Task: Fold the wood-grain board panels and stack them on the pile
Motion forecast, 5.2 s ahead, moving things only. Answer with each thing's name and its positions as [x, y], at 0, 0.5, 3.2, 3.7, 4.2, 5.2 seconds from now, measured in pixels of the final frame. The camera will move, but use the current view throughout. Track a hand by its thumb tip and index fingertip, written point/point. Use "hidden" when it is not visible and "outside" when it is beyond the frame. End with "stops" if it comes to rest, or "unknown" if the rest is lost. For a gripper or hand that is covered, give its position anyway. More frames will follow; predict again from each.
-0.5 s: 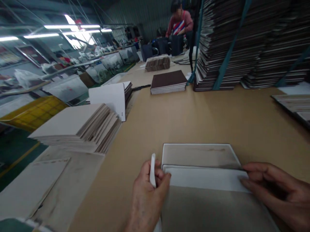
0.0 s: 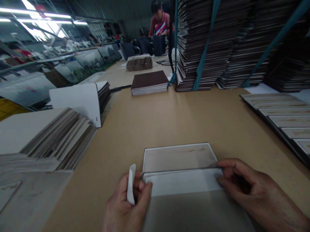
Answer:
grey board panel with white edge: [191, 208] [190, 208] [149, 69] [147, 79] [143, 79] [149, 77]
grey board panel with white edge: [179, 158] [179, 158] hidden hidden hidden outside
bunch of white strips: [131, 186] [131, 185] [129, 141] [132, 140] [135, 139] outside
single white strip: [184, 182] [186, 183] [141, 70] [142, 74] [138, 73] [147, 70]
left hand: [149, 180]/[143, 179] [150, 181]/[145, 182] [139, 146]/[143, 140] unknown
right hand: [222, 175]/[218, 169] [223, 175]/[223, 178] [156, 76]/[153, 73] [148, 90]/[147, 86] [146, 91]/[145, 86] [258, 229]/[239, 188]

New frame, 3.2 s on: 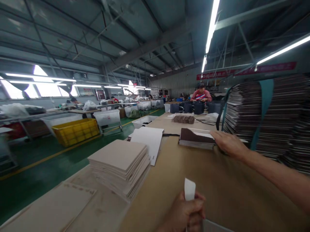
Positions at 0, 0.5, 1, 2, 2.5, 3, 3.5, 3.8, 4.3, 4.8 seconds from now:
grey board panel with white edge: [211, 135] [197, 135] [195, 134] [212, 141] stops
bunch of white strips: [189, 192] [190, 192] [191, 192] outside hidden hidden hidden hidden hidden hidden
single white strip: [203, 134] [194, 130] [191, 130] [210, 136] stops
right hand: [212, 138]/[209, 135] [194, 142]/[193, 138] [192, 143]/[192, 139] unknown

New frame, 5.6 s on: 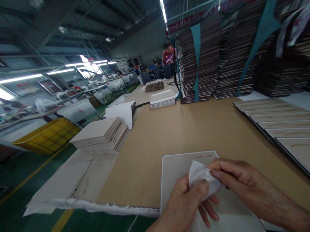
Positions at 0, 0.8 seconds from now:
left hand: [208, 179]/[212, 184] [202, 172]/[204, 179]

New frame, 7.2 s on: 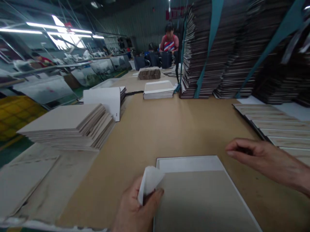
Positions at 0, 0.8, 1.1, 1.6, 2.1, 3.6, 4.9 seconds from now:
bunch of white strips: [150, 182] [147, 186] [143, 184] [142, 181] [168, 201] [158, 172] [183, 153]
single white strip: [190, 165] [187, 169] [180, 167] [180, 167] [180, 167] [180, 167] hidden
left hand: [162, 187]/[160, 186] [159, 186]/[157, 186] [158, 184]/[153, 183] [155, 184]/[153, 181] [161, 211]/[164, 198] [167, 168]/[166, 177] [198, 150]/[192, 159]
right hand: [225, 150]/[226, 154] [171, 161]/[167, 164] [170, 155]/[170, 159] [196, 171]/[192, 177] [187, 181]/[176, 170] [175, 161]/[178, 168] unknown

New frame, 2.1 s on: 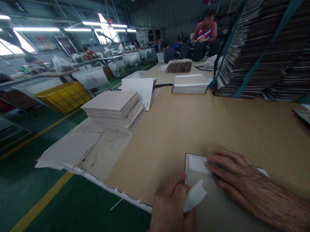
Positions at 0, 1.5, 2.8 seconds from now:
bunch of white strips: [194, 196] [191, 165] [238, 153]
left hand: [186, 202]/[190, 191] [203, 164]/[199, 172] [263, 155]/[248, 162]
right hand: [219, 183]/[206, 169] [208, 160]/[211, 168] unknown

